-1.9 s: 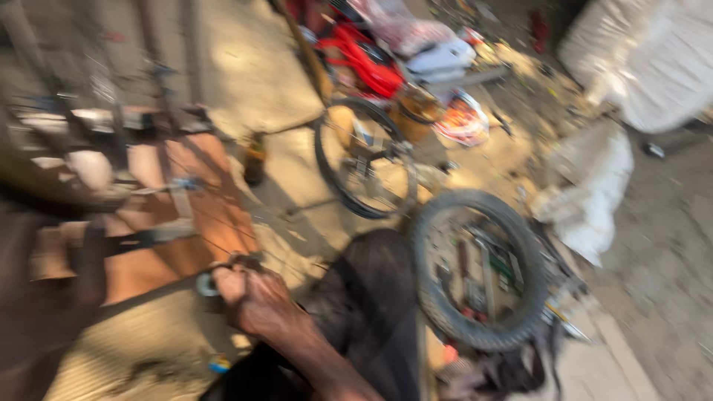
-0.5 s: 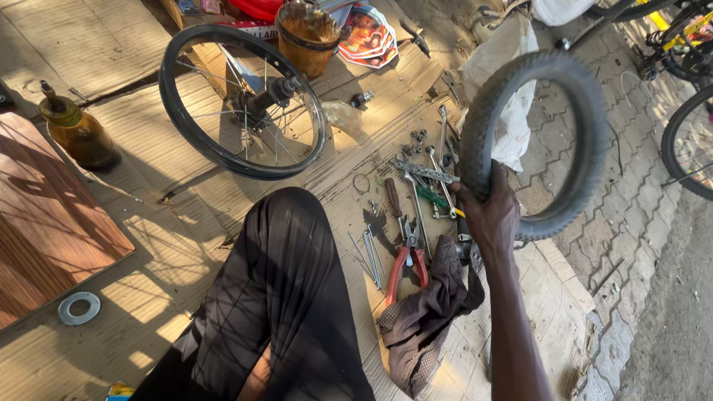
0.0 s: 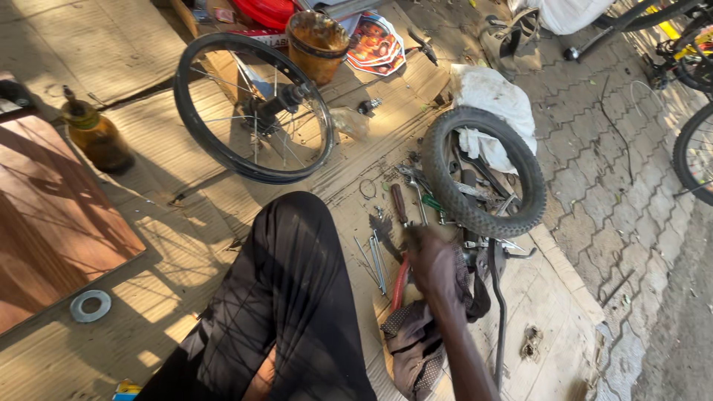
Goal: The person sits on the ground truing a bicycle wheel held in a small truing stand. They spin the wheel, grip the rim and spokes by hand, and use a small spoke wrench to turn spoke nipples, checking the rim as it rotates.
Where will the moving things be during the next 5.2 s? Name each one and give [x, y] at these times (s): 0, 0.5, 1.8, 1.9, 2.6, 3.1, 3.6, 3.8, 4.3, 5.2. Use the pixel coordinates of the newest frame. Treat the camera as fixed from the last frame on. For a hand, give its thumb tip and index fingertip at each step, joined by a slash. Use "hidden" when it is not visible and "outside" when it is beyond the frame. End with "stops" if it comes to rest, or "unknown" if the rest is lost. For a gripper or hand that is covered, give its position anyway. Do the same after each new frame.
right hand: [406, 237]/[408, 230] [392, 253]/[396, 239] [33, 224]/[14, 205] [20, 228]/outside [46, 207]/outside [61, 201]/outside [55, 200]/outside [66, 203]/outside [51, 205]/outside [50, 200]/outside

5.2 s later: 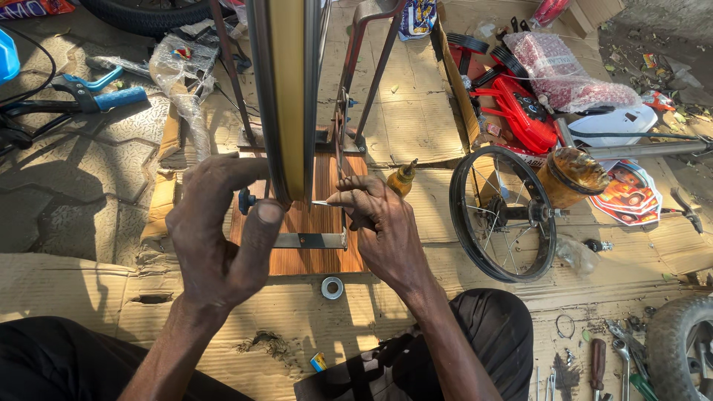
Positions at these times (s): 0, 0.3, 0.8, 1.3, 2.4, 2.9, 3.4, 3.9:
bicycle wheel with yellow rim tape: [286, 89] [285, 90] [285, 89] [285, 88] [281, 91] [280, 90] [275, 92] [272, 86]
left hand: [268, 201]/[270, 172] [289, 206]/[276, 182] [289, 202]/[277, 182] [288, 203]/[278, 184] [289, 210]/[283, 204] [289, 216]/[281, 205] [280, 215]/[272, 192] [291, 208]/[289, 193]

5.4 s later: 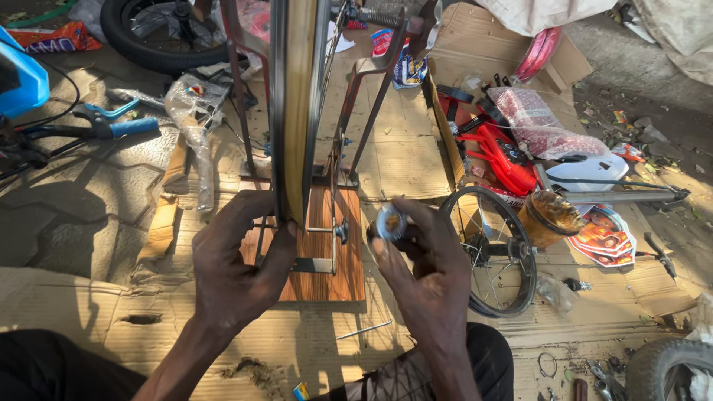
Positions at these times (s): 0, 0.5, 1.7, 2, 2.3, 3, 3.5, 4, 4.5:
bicycle wheel with yellow rim tape: [299, 106] [306, 87] [347, 11] [339, 39] [339, 36] [324, 52] [318, 41] [322, 36] [333, 36]
round silver spoke wrench: [391, 223] [359, 199] hidden hidden outside hidden hidden hidden outside
left hand: [288, 228]/[288, 205] [290, 219]/[287, 189] [322, 81]/outside [321, 55]/outside outside outside/[315, 43] [300, 128]/[284, 66] [303, 62]/outside [255, 37]/outside
right hand: [380, 246]/[399, 203] [348, 227]/[378, 173] [361, 30]/outside [330, 38]/outside [316, 16]/outside [315, 52]/[331, 33] [319, 101]/[345, 47] [356, 6]/outside [316, 44]/[345, 9]

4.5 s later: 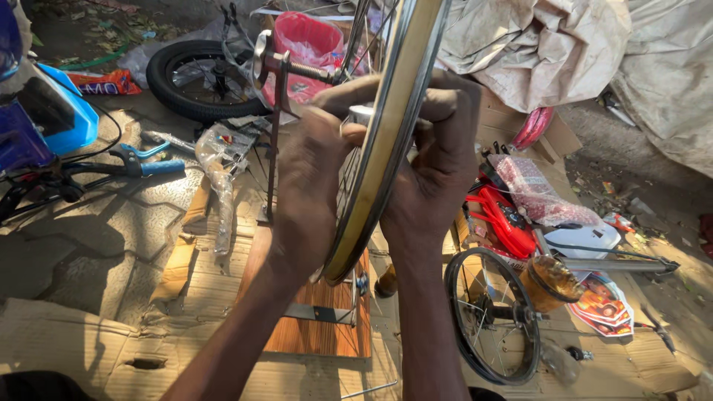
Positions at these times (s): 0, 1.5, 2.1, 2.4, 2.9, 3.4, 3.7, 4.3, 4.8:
bicycle wheel with yellow rim tape: [384, 128] [394, 90] [391, 103] [386, 110] [390, 123] [378, 176] [363, 192] [345, 223] [345, 223]
round silver spoke wrench: [361, 115] hidden hidden [358, 105] [371, 98] [432, 137] [423, 308] [316, 389] [320, 388]
left hand: [325, 128]/[362, 89] [373, 163]/[362, 103] [380, 154]/[369, 87] [379, 146]/[358, 77] [351, 95]/[401, 111] [376, 157]/[405, 145] [286, 213]/[323, 247] [247, 238]/[253, 241] [245, 238]/[254, 242]
right hand: [369, 132]/[396, 108] [379, 145]/[386, 114] [372, 127]/[396, 78] [372, 107]/[391, 119] [406, 131]/[403, 109] [408, 156]/[422, 162] [405, 308]/[412, 310] outside/[325, 384] outside/[324, 384]

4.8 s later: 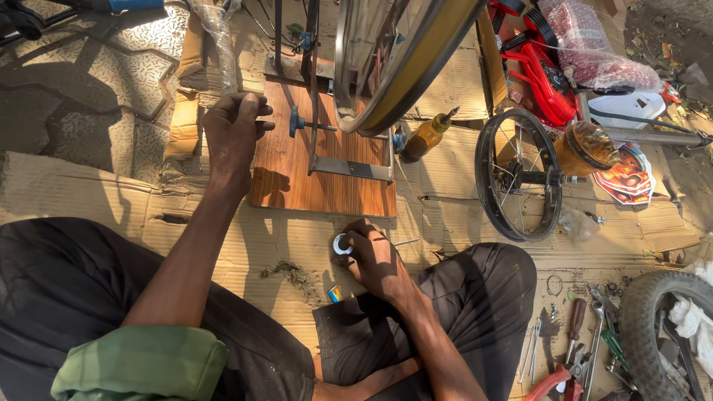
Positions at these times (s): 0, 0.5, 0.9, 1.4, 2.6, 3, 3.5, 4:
gauge screw with blue knob: [295, 123] [299, 125] [316, 125] [321, 128] [330, 119] hidden hidden hidden
left hand: [253, 96]/[264, 101] [276, 89]/[292, 110] [298, 90]/[318, 130] [299, 89]/[319, 135] [312, 78]/[333, 133] [317, 100]/[330, 143] [314, 98]/[325, 146] [316, 111]/[308, 132]
right hand: [351, 259]/[347, 242] [351, 257]/[348, 239] [351, 253]/[355, 241] [365, 257]/[359, 237] [359, 256]/[357, 239] [360, 255]/[357, 240] [355, 255]/[356, 241] [354, 255]/[353, 240]

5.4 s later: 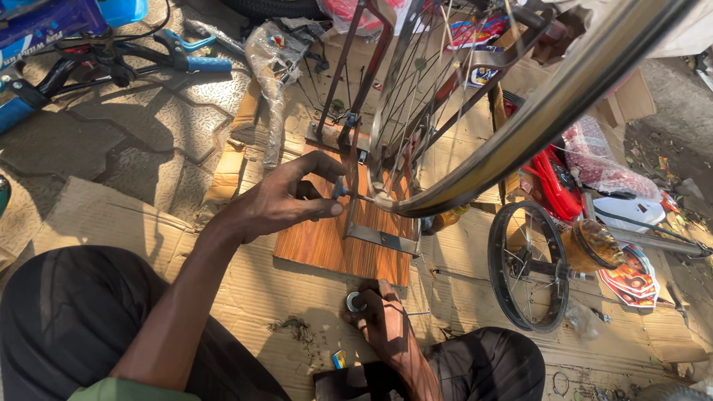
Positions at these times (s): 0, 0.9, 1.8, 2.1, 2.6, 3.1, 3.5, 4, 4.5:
bicycle wheel with yellow rim tape: [496, 100] [474, 151] [490, 128] [485, 131] [462, 142] [456, 133] [456, 133] [456, 133] [475, 129]
left hand: [342, 209]/[341, 177] [448, 134]/[466, 134] [509, 155]/[459, 147] [497, 149]/[449, 150] [484, 140]/[437, 154] [360, 146]/[349, 160] [339, 196]/[336, 178] [331, 152]/[335, 151] [476, 154]/[433, 140]

